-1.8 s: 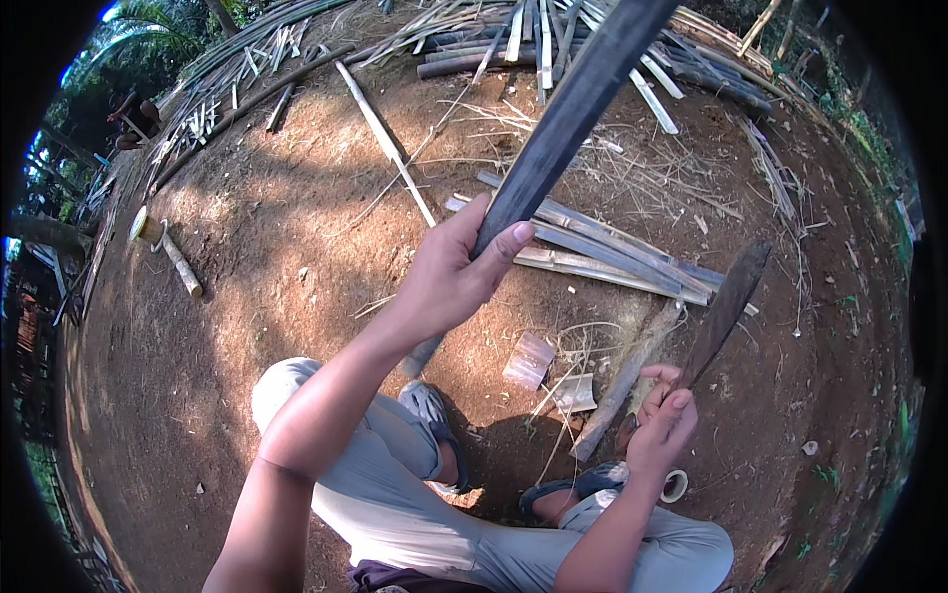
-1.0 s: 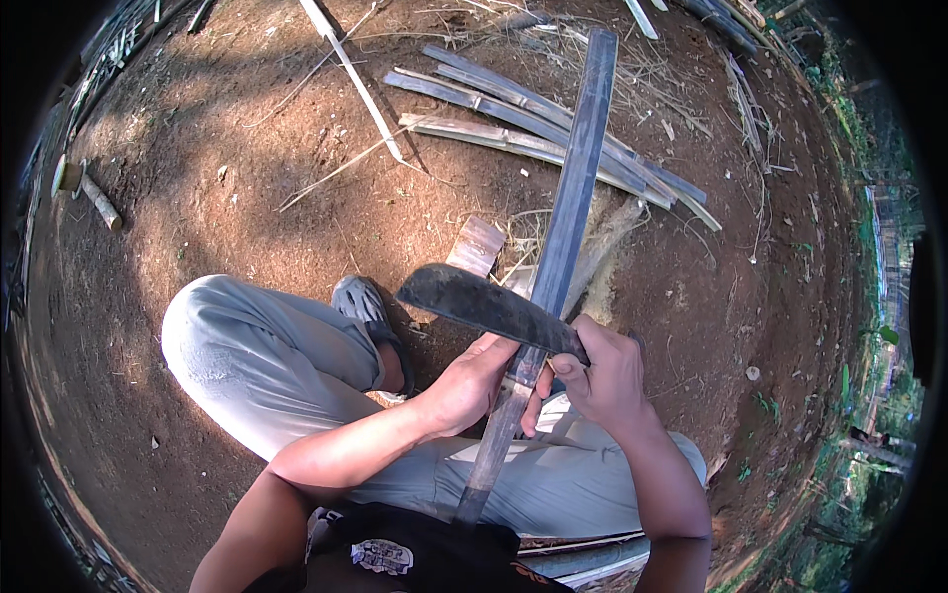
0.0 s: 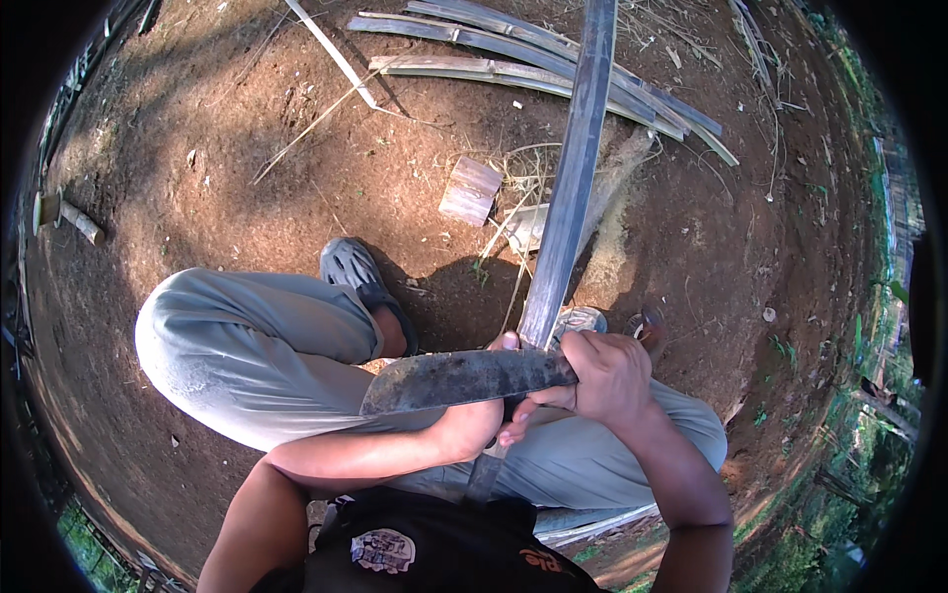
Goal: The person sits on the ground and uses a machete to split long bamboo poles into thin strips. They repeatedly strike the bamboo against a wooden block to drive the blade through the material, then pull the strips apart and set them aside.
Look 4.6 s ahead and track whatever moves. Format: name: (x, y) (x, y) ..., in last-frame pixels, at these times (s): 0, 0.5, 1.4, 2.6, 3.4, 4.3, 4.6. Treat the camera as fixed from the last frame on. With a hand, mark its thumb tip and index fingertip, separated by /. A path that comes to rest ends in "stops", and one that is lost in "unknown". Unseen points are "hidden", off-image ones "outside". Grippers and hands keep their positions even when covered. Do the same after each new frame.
bamboo slat with dark outer skin: (560, 245) (565, 247) (607, 262) (576, 232) (604, 259) (593, 249) (618, 269)
machete with curved wooden handle: (496, 375) (521, 312) (664, 170) (524, 371) (663, 177) (675, 164) (705, 148)
left hand: (507, 339)/(535, 371) (510, 346)/(538, 377) (535, 368)/(557, 384) (519, 348)/(539, 391) (538, 356)/(543, 399) (543, 347)/(546, 379) (551, 363)/(552, 397)
right hand: (528, 390)/(581, 354) (543, 358)/(594, 328) (660, 207)/(687, 220) (540, 381)/(596, 350) (651, 214)/(689, 230) (673, 192)/(702, 212) (700, 166)/(724, 198)

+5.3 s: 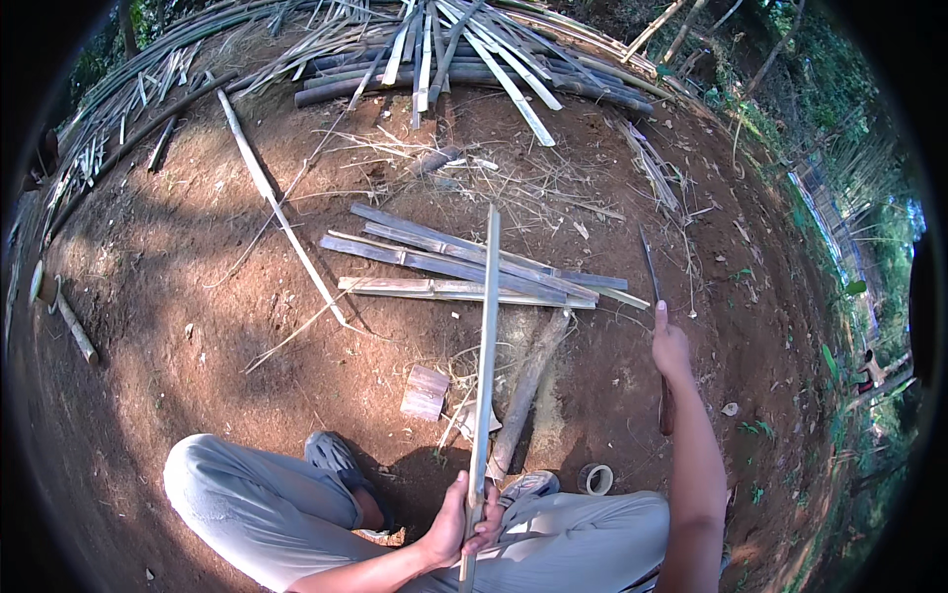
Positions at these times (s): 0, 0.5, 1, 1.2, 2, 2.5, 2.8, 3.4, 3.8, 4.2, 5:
bamboo slat with dark outer skin: (484, 388) (466, 363) (493, 388) (496, 395) (514, 419) (524, 423) (600, 405) (521, 377) (512, 390) (516, 387) (517, 395)
machete with curved wooden handle: (656, 296) (474, 472) (451, 494) (448, 500) (538, 359) (534, 397) (678, 317) (510, 412) (462, 492) (469, 468) (526, 416)
left hand: (468, 473)/(495, 506) (470, 477)/(478, 484) (476, 511)/(489, 514) (482, 519)/(496, 524) (502, 534)/(494, 516) (508, 541)/(503, 522) (520, 567)/(512, 555) (472, 502)/(495, 510) (478, 517)/(492, 523) (487, 529)/(485, 519) (501, 537)/(494, 522)
right hand: (661, 303)/(656, 333) (500, 494)/(544, 471) (467, 516)/(515, 489) (467, 517)/(516, 487) (527, 419)/(565, 427) (552, 420)/(588, 421) (678, 319)/(672, 355) (546, 438)/(575, 433) (478, 510)/(527, 476) (499, 479)/(549, 450) (560, 396)/(592, 395)

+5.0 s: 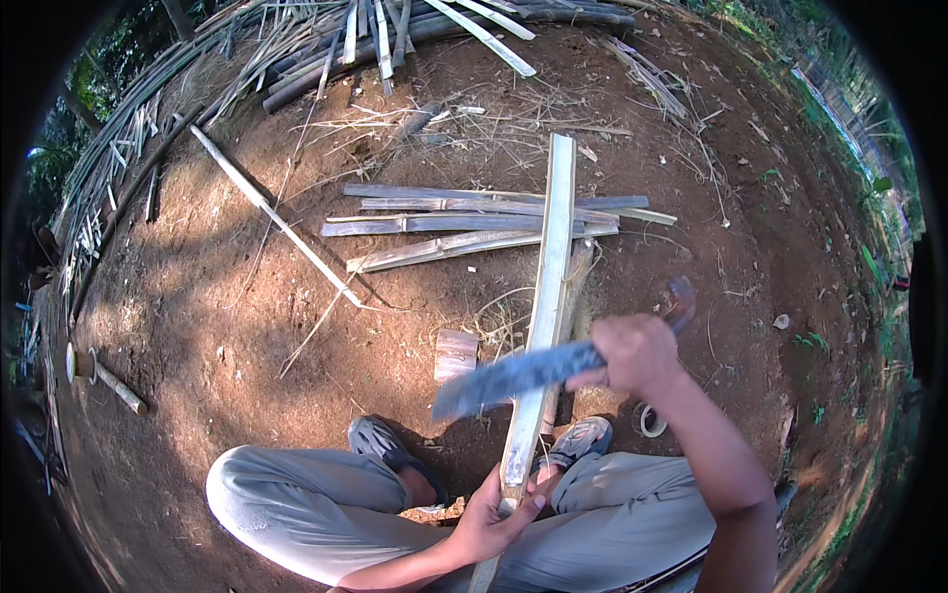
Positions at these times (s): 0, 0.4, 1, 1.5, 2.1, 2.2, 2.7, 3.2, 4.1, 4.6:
bamboo slat with dark outer skin: (539, 344) (540, 328) (519, 380) (428, 389) (372, 375) (362, 380) (393, 360) (438, 364) (515, 362) (508, 389)
machete with curved wooden handle: (551, 366) (698, 207) (527, 341) (504, 373) (498, 389) (495, 390) (523, 329) (583, 257) (490, 417) (516, 368)
left hand: (543, 502)/(533, 488) (524, 507)/(529, 496) (511, 480)/(528, 463) (464, 433)/(469, 406) (433, 419)/(423, 386) (432, 421)/(419, 387) (394, 413)/(359, 358) (431, 446)/(389, 438) (530, 454)/(512, 455) (526, 463)/(506, 464)
right hand: (584, 339)/(623, 330) (708, 230)/(709, 283) (560, 375)/(594, 384) (515, 441)/(541, 433) (502, 465)/(507, 452) (501, 463)/(508, 454) (561, 386)/(562, 374) (619, 317)/(631, 286) (513, 399)/(565, 378) (536, 371)/(586, 359)

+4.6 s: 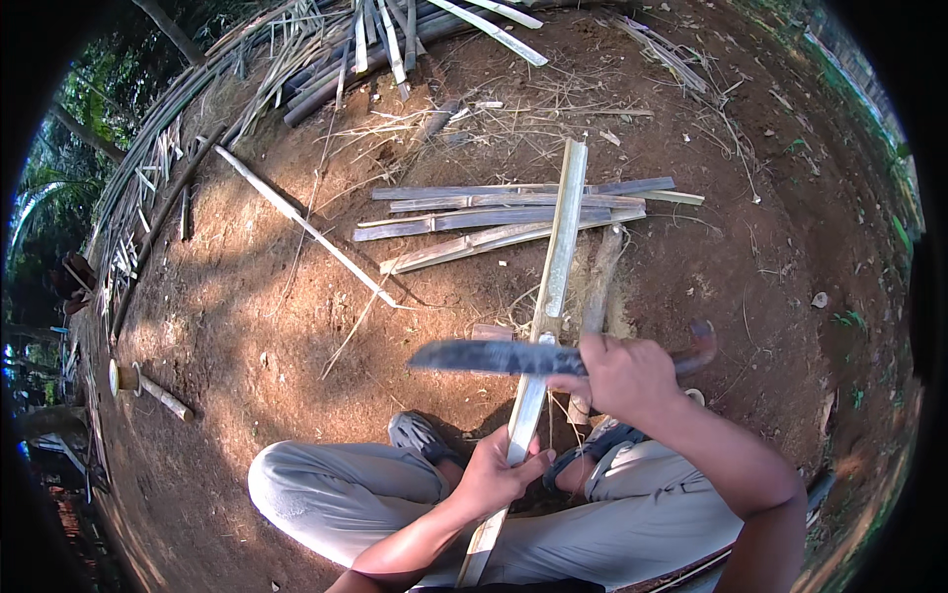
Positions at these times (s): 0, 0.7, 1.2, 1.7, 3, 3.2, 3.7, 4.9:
bamboo slat with dark outer skin: (535, 380) (568, 383) (564, 375) (544, 373) (486, 200) (408, 197) (352, 164) (264, 351)
machete with curved wooden handle: (541, 359) (648, 220) (736, 213) (579, 268) (571, 274) (545, 317) (543, 265) (532, 352)
left hand: (553, 453)/(534, 454) (569, 473)/(550, 472) (568, 465)/(550, 462) (552, 472)/(532, 470) (486, 332)/(478, 326) (476, 291)/(456, 293) (253, 485)/(200, 460) (176, 291)/(199, 265)
right hand: (560, 361)/(611, 347) (635, 263)/(674, 268) (737, 230)/(734, 259) (584, 322)/(631, 313) (539, 345)/(542, 346) (510, 378)/(503, 370) (502, 335)/(507, 335) (522, 378)/(516, 378)

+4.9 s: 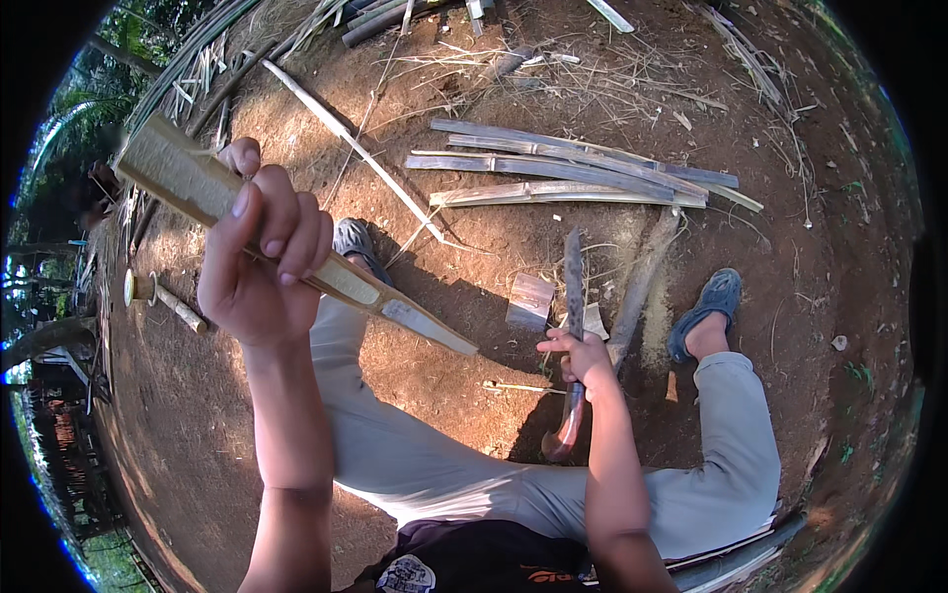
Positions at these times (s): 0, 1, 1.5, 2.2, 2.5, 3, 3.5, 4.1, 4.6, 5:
bamboo slat with dark outer skin: (329, 271) (443, 371) (448, 391) (455, 415) (446, 413) (460, 402) (442, 392) (444, 385) stops
machete with curved wooden handle: (575, 314) (562, 330) (511, 337) (450, 382) (435, 397) (531, 333) (479, 356) (523, 326) (557, 320) (544, 323)
left hand: (228, 189)/(263, 161) (235, 455)/(306, 483) unknown
right hand: (560, 338)/(553, 337) (560, 369)/(553, 358) (530, 402)/(526, 379) (503, 446)/(507, 428) (504, 442)/(509, 422) (546, 384)/(553, 384) (532, 388)/(538, 382) (550, 370)/(553, 368) (562, 359)/(562, 355) (552, 354)/(552, 353)

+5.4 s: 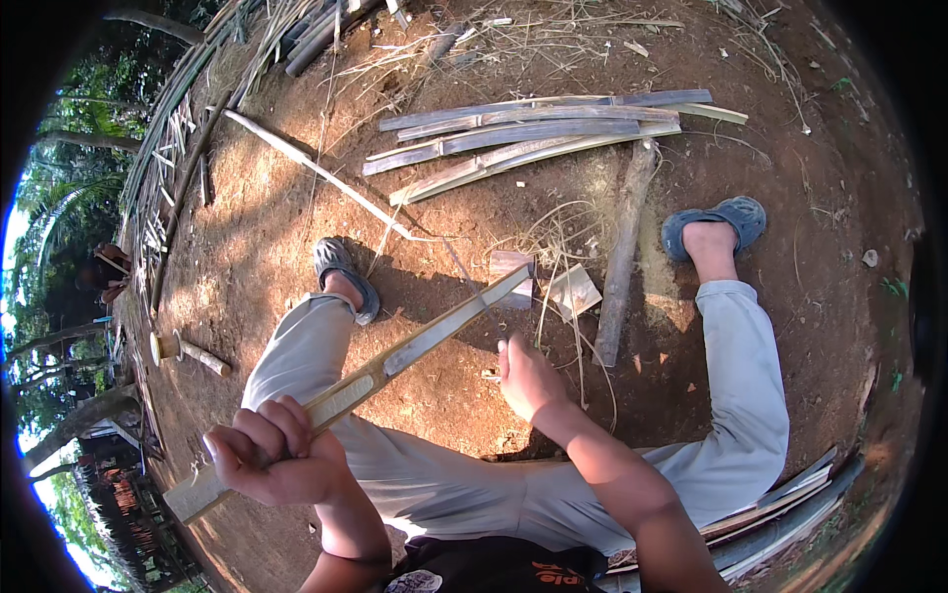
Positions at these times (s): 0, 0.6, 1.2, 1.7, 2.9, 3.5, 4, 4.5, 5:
machete with curved wooden handle: (484, 304) (465, 347) (529, 302) (544, 303) (549, 303) (543, 308) stops
left hand: (205, 440)/(255, 463) (216, 461)/(272, 482) (216, 454)/(265, 477) (211, 449)/(264, 472) (190, 461)/(252, 464) (190, 448)/(250, 459) (191, 446)/(247, 457) (186, 441)/(241, 451) (185, 439)/(242, 451)
right hand: (504, 349)/(512, 355) (510, 374)/(519, 370) (541, 331)/(548, 342) stops

